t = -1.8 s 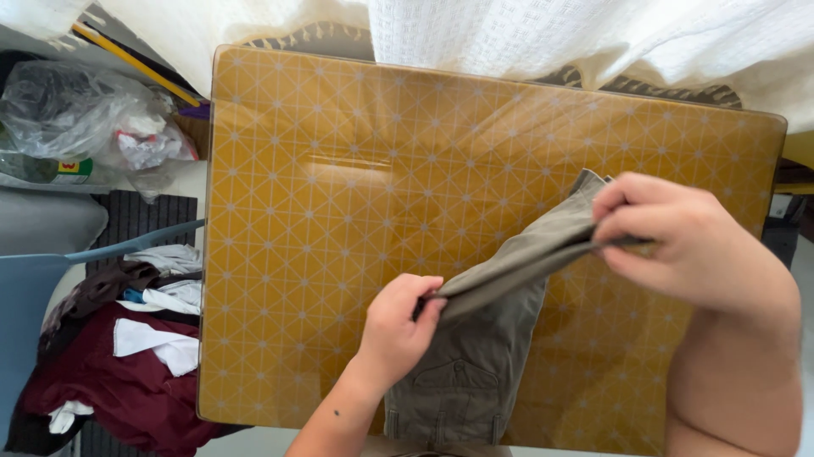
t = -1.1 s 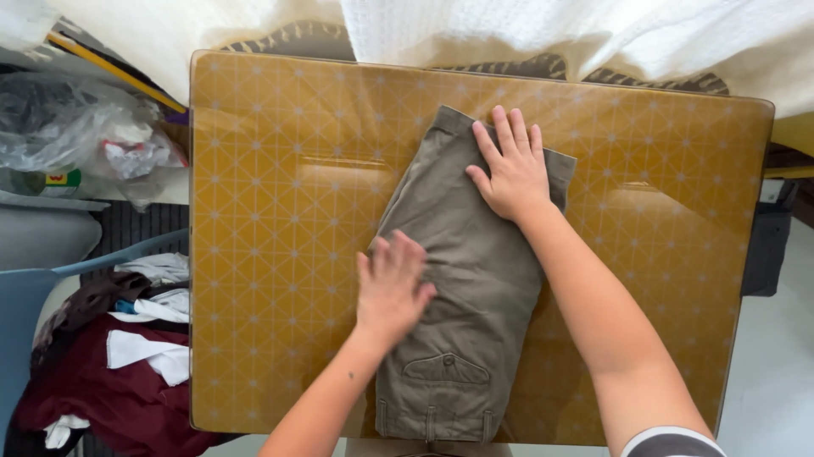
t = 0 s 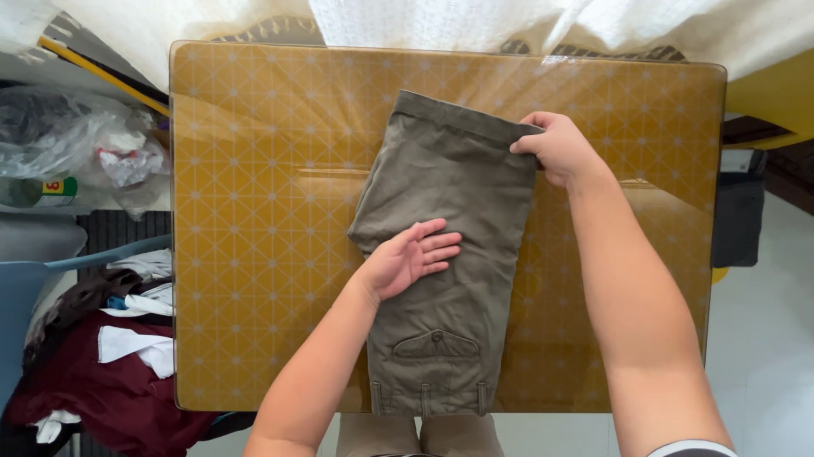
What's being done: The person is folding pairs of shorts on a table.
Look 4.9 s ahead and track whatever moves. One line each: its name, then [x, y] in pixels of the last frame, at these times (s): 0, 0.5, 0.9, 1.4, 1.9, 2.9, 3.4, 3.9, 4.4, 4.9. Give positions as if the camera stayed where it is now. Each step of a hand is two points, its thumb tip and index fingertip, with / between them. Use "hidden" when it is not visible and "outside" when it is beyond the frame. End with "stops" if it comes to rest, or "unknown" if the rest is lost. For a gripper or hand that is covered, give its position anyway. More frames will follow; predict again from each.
olive green shorts: [445, 248] [429, 334] [414, 336] [407, 326] [408, 329] [404, 275] [433, 311] [414, 353] [548, 402] outside
left hand: [417, 224]/[445, 221] [337, 276]/[384, 270] [361, 258]/[360, 258] [350, 243]/[345, 249] [351, 327]/[330, 320] [454, 411]/[459, 388] [425, 377]/[429, 350] [355, 354]/[329, 322] [483, 356]/[468, 343] [725, 323]/[698, 309]
right hand: [513, 147]/[519, 134] [477, 441]/[476, 431] [450, 327]/[453, 292] [452, 318]/[469, 276] [465, 375]/[476, 344] [455, 322]/[451, 311] [435, 356]/[433, 330] [464, 331]/[508, 317] [576, 374]/[577, 385] outside

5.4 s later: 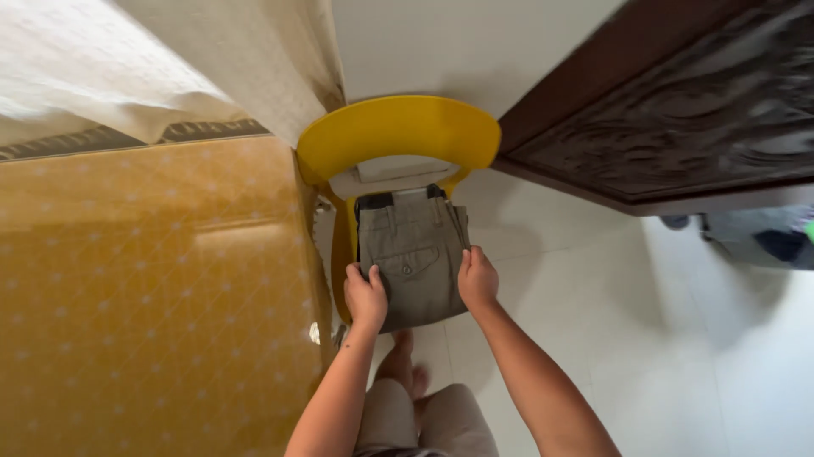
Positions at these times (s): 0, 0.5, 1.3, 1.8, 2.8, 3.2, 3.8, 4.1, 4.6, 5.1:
olive green shorts: [413, 260] [430, 247] [368, 247] stops
left hand: [374, 263]/[361, 262] [406, 255]/[390, 231] [424, 368]/[415, 337] outside outside outside outside outside outside outside
right hand: [465, 247]/[469, 248] [435, 256]/[445, 226] [407, 250]/[415, 216] outside/[236, 425] outside outside outside outside outside outside

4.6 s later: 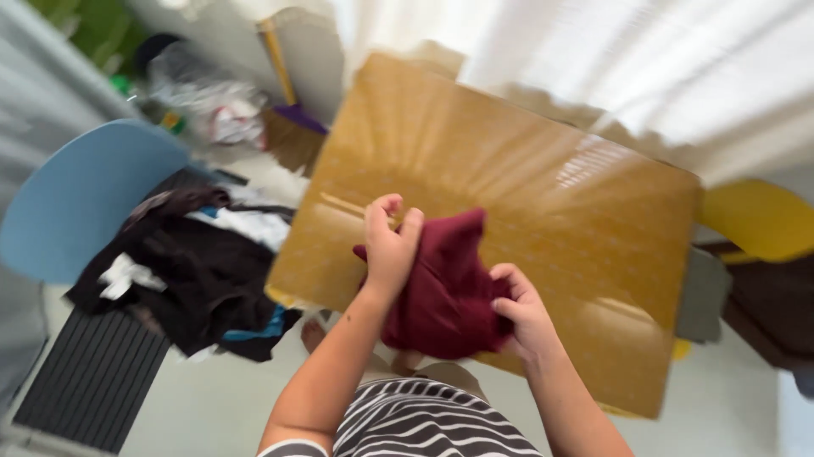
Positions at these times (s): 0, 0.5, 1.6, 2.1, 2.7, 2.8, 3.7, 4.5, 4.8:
maroon drawstring shorts: [443, 289] [505, 268] [557, 287] [563, 298] [549, 294] [556, 292] [559, 277] [533, 272] [583, 299]
left hand: [413, 211]/[397, 200] [517, 283]/[517, 280] [601, 377]/[602, 372] [619, 388]/[619, 388] [472, 259]/[463, 273] [506, 297]/[508, 316] [591, 320]/[577, 327] [481, 200]/[486, 195] [620, 293]/[628, 286]
right hand: [491, 306]/[492, 277] [585, 308]/[597, 309] [527, 254]/[521, 244] [535, 234]/[528, 222] [580, 275]/[564, 257] [563, 287]/[557, 272] [553, 319]/[554, 306] [629, 341]/[615, 336] [618, 290]/[617, 255]

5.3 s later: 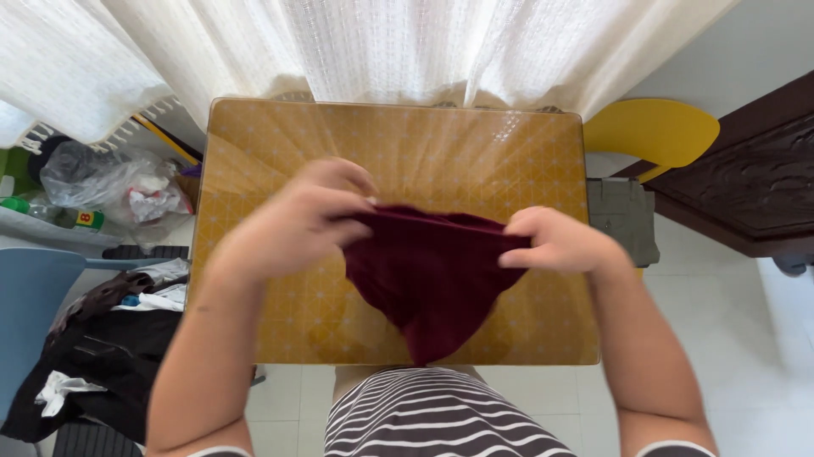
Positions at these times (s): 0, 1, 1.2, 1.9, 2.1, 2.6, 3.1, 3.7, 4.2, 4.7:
maroon drawstring shorts: [430, 269] [403, 275] [441, 289] [393, 269] [398, 291] [404, 268] [408, 271] [397, 261] [404, 268] [405, 270]
left hand: [362, 235]/[370, 217] [498, 309]/[482, 238] [463, 269]/[471, 225] [364, 260]/[372, 249] [370, 279]/[397, 268] [288, 286]/[289, 277] [317, 156]/[324, 150] [333, 270]/[316, 253] [288, 268]/[283, 269] [295, 298]/[276, 292]
right hand: [506, 262]/[514, 256] [467, 263]/[479, 262] [479, 267]/[481, 256] [425, 268]/[413, 239] [417, 254]/[401, 226] [517, 308]/[484, 286] [510, 207]/[513, 190] [461, 282]/[474, 252] [503, 271]/[505, 272] [503, 315]/[494, 302]

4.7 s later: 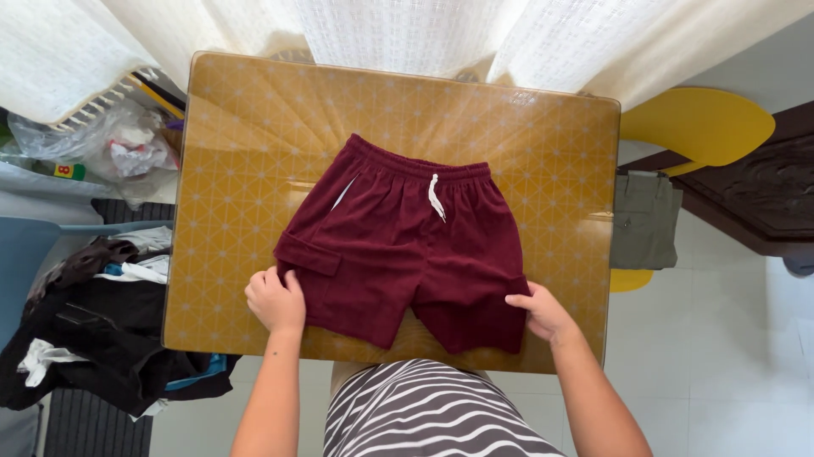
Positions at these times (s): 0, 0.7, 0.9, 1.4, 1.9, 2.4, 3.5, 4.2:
maroon drawstring shorts: [407, 248] [412, 294] [420, 295] [441, 303] [438, 300] [396, 205] [390, 240] [412, 240]
left hand: [293, 272]/[274, 265] [308, 238]/[295, 216] [362, 197]/[377, 171] [329, 282]/[337, 273] [288, 269]/[317, 244] [360, 216]/[351, 182] [419, 340]/[418, 314] [521, 348]/[515, 320]
right hand: [507, 298]/[499, 284] [507, 277]/[516, 265] [490, 228]/[490, 200] [554, 373]/[561, 361] [591, 362]/[585, 352] [477, 233]/[496, 214] [467, 330]/[470, 325] [511, 183]/[494, 175]

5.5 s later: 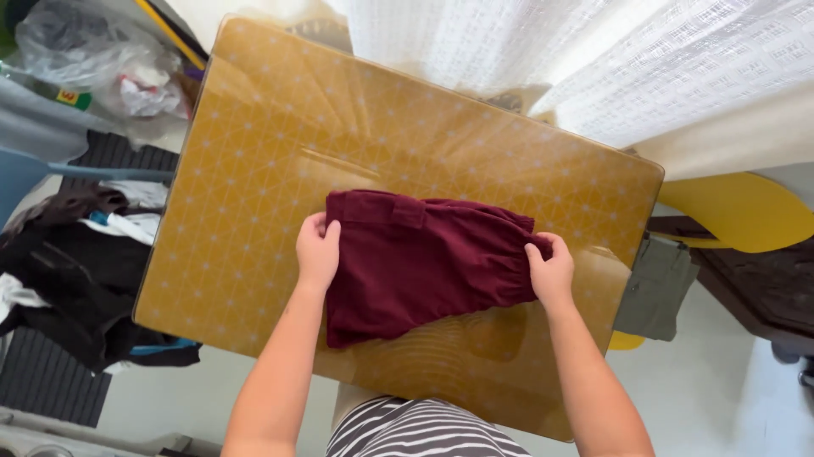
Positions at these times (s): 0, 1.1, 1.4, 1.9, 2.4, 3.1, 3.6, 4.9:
maroon drawstring shorts: [420, 263] [415, 256] [415, 260] [412, 271] [391, 295] [378, 330] [347, 298] [374, 311]
left hand: [336, 223]/[331, 216] [404, 255]/[397, 220] [414, 240]/[403, 204] [345, 298]/[335, 260] [438, 393]/[426, 338] [427, 427]/[425, 401] [339, 300]/[324, 293] [346, 335]/[321, 330]
right hand: [527, 245]/[535, 237] [501, 237]/[516, 225] [451, 246]/[460, 213] [492, 262]/[512, 239] [484, 346]/[488, 342] [498, 364]/[488, 338] [390, 288]/[396, 250] [425, 315]/[443, 300]

